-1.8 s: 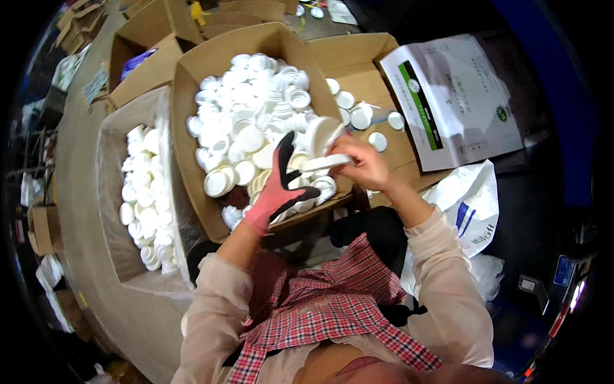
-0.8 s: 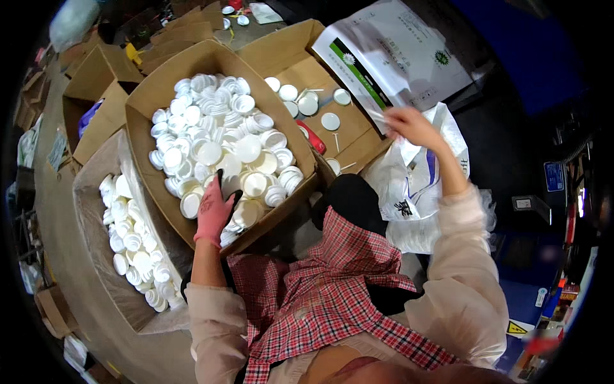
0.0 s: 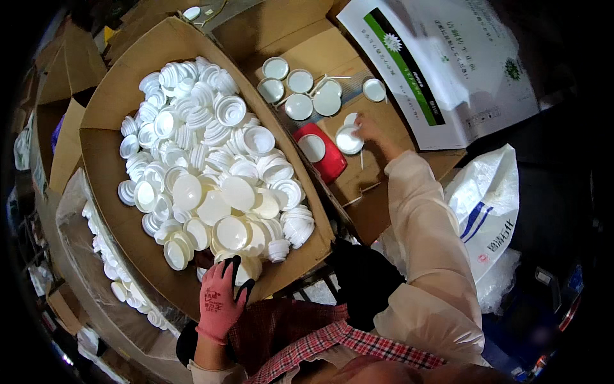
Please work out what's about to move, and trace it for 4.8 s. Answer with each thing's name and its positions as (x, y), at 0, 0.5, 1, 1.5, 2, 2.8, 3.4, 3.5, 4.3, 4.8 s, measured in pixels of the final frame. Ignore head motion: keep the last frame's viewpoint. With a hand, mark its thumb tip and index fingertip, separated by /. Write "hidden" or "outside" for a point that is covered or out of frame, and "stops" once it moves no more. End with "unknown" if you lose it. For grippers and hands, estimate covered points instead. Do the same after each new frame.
flat white lid: (353, 123) (335, 97) hidden hidden hidden hidden hidden hidden hidden hidden
flat white lid: (349, 140) (315, 113) hidden hidden hidden hidden hidden hidden hidden hidden
flat white lid: (311, 148) (311, 148) (323, 145) (333, 102) hidden hidden hidden hidden hidden hidden
bunch of white lids: (314, 99) (314, 99) (314, 99) (316, 96) (327, 100) (220, 279) (215, 264) (215, 264) hidden hidden
left hand: (246, 289)/(234, 263) (211, 281)/(187, 257) (226, 280)/(206, 256) (226, 274)/(214, 247) (237, 294)/(224, 265) (198, 272)/(178, 266) (180, 271)/(155, 255) (192, 274)/(164, 254) (206, 284)/(180, 261) (212, 240)/(219, 239)
right hand: (353, 138)/(356, 130) (342, 122)/(323, 88) (318, 142)/(314, 122) (329, 97)/(333, 83) (331, 100)/(339, 88) (214, 264)/(211, 244) (239, 242)/(222, 190) (209, 268)/(185, 216) (229, 265)/(215, 240) (264, 301)/(250, 289)

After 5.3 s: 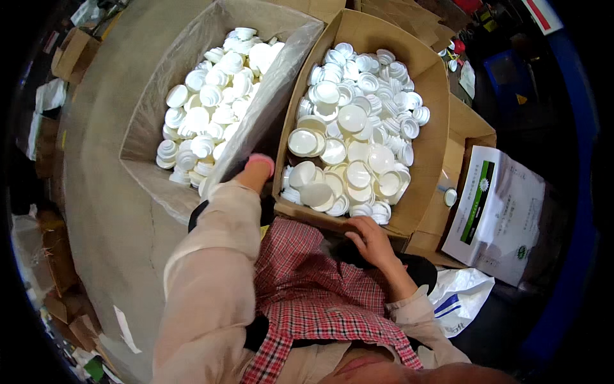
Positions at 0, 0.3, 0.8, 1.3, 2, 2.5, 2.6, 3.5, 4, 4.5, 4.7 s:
white lid with stem: hidden (304, 175) (376, 229) hidden hidden hidden hidden hidden hidden hidden hidden
white plastic sprue: hidden (348, 167) (427, 225) hidden hidden hidden hidden hidden hidden hidden hidden
flat white lid: (450, 197) (450, 197) (450, 197) (450, 197) (436, 151) (437, 168) (447, 158) hidden hidden hidden hidden
flat white lid: (426, 128) (426, 128) (426, 128) (426, 128) (426, 128) (428, 159) (446, 165) (386, 194) (345, 153) (313, 116) (325, 119)
left hand: (268, 165)/(262, 162) (280, 166)/(279, 141) (362, 222)/(369, 197) (319, 198)/(331, 179) (332, 190)/(337, 176) (341, 203)/(351, 185) (342, 207)/(353, 188) (363, 178)/(357, 157) (317, 150)/(333, 119) (263, 100)/(300, 85) (291, 104)/(315, 93)
right hand: (350, 234)/(351, 221) (345, 192)/(348, 168) (432, 228)/(425, 222) (471, 296)/(484, 285) (429, 150)/(429, 150) (430, 162)/(432, 161) (447, 167)/(449, 167) (376, 198)/(378, 205) (460, 266)/(471, 257) (318, 169)/(315, 166) (305, 161)/(303, 160)

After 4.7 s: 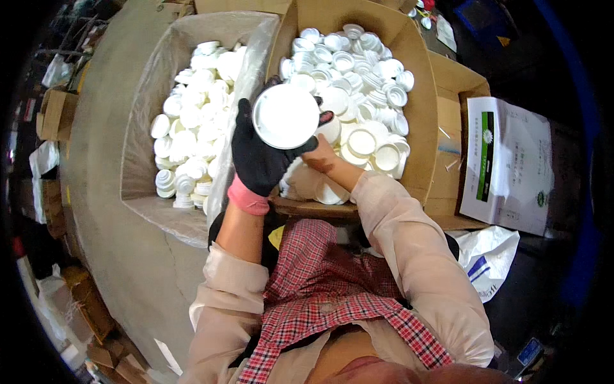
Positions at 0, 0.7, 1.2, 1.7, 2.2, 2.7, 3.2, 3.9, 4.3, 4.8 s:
brown cloth: (295, 160) (354, 161) (356, 188) stops
flat white lid: (286, 116) (327, 140) (327, 131) (338, 139) (373, 155) (378, 155) (405, 165) (407, 166) (405, 160) (341, 135)
white ribbed cap: hidden hidden (391, 127) (376, 127) (404, 140) (383, 160) (385, 165) (374, 160) (381, 157) (332, 124)
left hand: (256, 109)/(281, 90) (333, 159)/(330, 134) (333, 149)/(313, 109) (360, 154)/(338, 116) (366, 165)/(362, 117) (373, 151)/(364, 115) (385, 170)/(367, 120) (386, 187)/(374, 124) (366, 170)/(357, 137) (339, 146)/(326, 122)
right hand: (300, 157)/(298, 155) (327, 173)/(320, 165) (382, 132)/(385, 127) (386, 147)/(383, 132) (395, 162)/(414, 120) (371, 183)/(402, 138) (365, 192)/(404, 146) (408, 169)/(399, 132) (416, 122)/(390, 135) (352, 159)/(355, 138)

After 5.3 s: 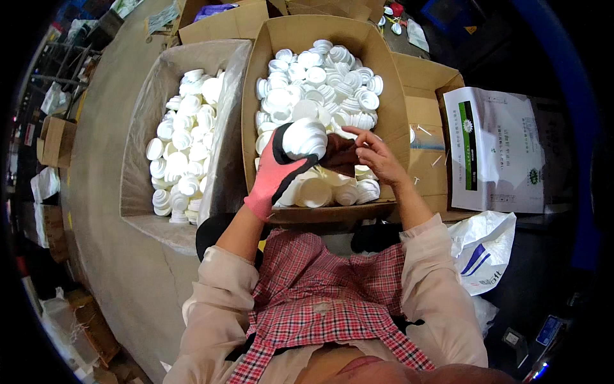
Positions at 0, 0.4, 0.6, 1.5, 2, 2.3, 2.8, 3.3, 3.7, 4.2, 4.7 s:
brown cloth: (339, 154) (334, 156) (324, 186) (328, 193) stops
flat white lid: (304, 140) (309, 160) (240, 143) hidden hidden hidden hidden hidden hidden hidden hidden
white ribbed cap: (305, 137) (311, 160) (242, 142) hidden hidden hidden hidden hidden hidden hidden hidden
flat white lid: hidden hidden hidden (287, 148) (313, 169) (348, 193) (298, 141) (292, 133) (314, 145) (331, 142) (334, 143)
white ribbed cap: hidden hidden hidden hidden hidden hidden hidden (373, 146) (355, 139) (348, 149) (346, 149)
left hand: (311, 157)/(297, 128) (320, 175)/(309, 142) (240, 151)/(225, 141) (283, 150)/(273, 126) (315, 177)/(297, 136) (349, 198)/(342, 154) (284, 142)/(297, 124) (313, 158)/(299, 110) (337, 168)/(321, 122) (343, 160)/(330, 120) (335, 154)/(333, 122)
right hand: (355, 154)/(355, 151) (328, 164)/(331, 160) (330, 174)/(329, 164) (335, 113)/(339, 110) (317, 167)/(313, 160) (357, 188)/(353, 189) (479, 228)/(486, 218) (379, 146)/(380, 144) (360, 160)/(368, 145) (342, 175)/(359, 132) (339, 173)/(356, 133)

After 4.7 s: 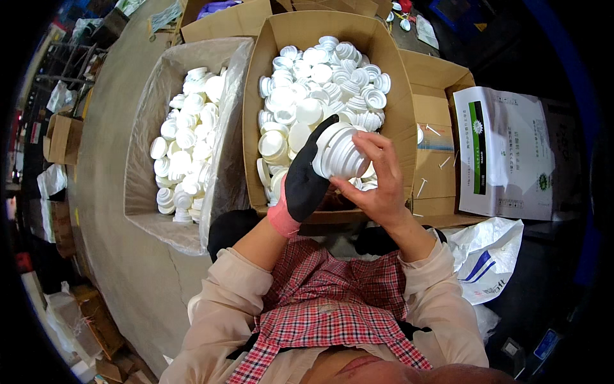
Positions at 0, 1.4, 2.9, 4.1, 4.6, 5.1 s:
brown cloth: (335, 199) (335, 199) (332, 150) (285, 214) stops
flat white lid: (334, 149) (339, 152) (312, 167) hidden hidden hidden
white ribbed cap: (346, 156) (337, 158) (316, 167) hidden hidden hidden
flat white lid: hidden hidden hidden (290, 144) (296, 136) (317, 165)
white ribbed cap: hidden hidden hidden hidden (380, 126) (349, 143)
left hand: (334, 160)/(333, 126) (339, 167)/(326, 143) (327, 185)/(314, 153) (305, 161)/(297, 124) (312, 158)/(300, 125) (341, 183)/(327, 133)
right hand: (339, 180)/(356, 139) (355, 125)/(344, 136) (337, 165)/(327, 148) (370, 122)/(368, 109) (387, 129)/(390, 123) (356, 161)/(357, 141)

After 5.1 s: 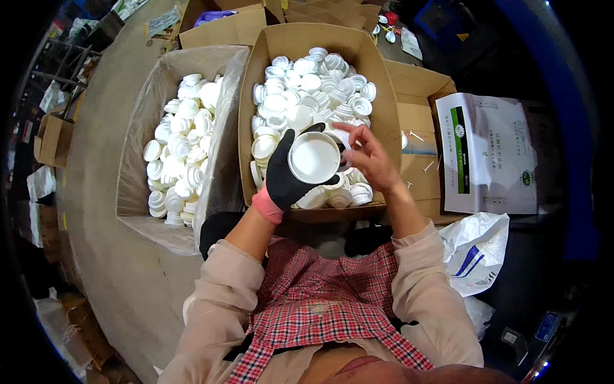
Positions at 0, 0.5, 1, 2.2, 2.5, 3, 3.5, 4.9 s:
brown cloth: (279, 212) (279, 212) (279, 212) (279, 212) (279, 212) (295, 178) (331, 150) (297, 192)
flat white lid: (314, 157) (314, 148) (318, 147) (328, 142) (281, 130) (273, 134) (310, 163) (174, 111)
white ribbed cap: (341, 140) (335, 148) (331, 152) (326, 144) (282, 126) (274, 131) (313, 163) (176, 113)
left hand: (336, 173)/(322, 130) (325, 152)/(322, 123) (328, 154)/(323, 119) (321, 149)/(321, 138) (262, 132)/(276, 117) (264, 135)/(277, 125) (324, 180)/(312, 153) (285, 149)/(290, 143)
right hand: (348, 156)/(348, 139) (330, 171)/(345, 129) (325, 176)/(340, 134) (360, 123)/(336, 125) (306, 174)/(305, 162) (315, 159)/(316, 148) (330, 163)/(319, 156) (355, 125)/(354, 119)

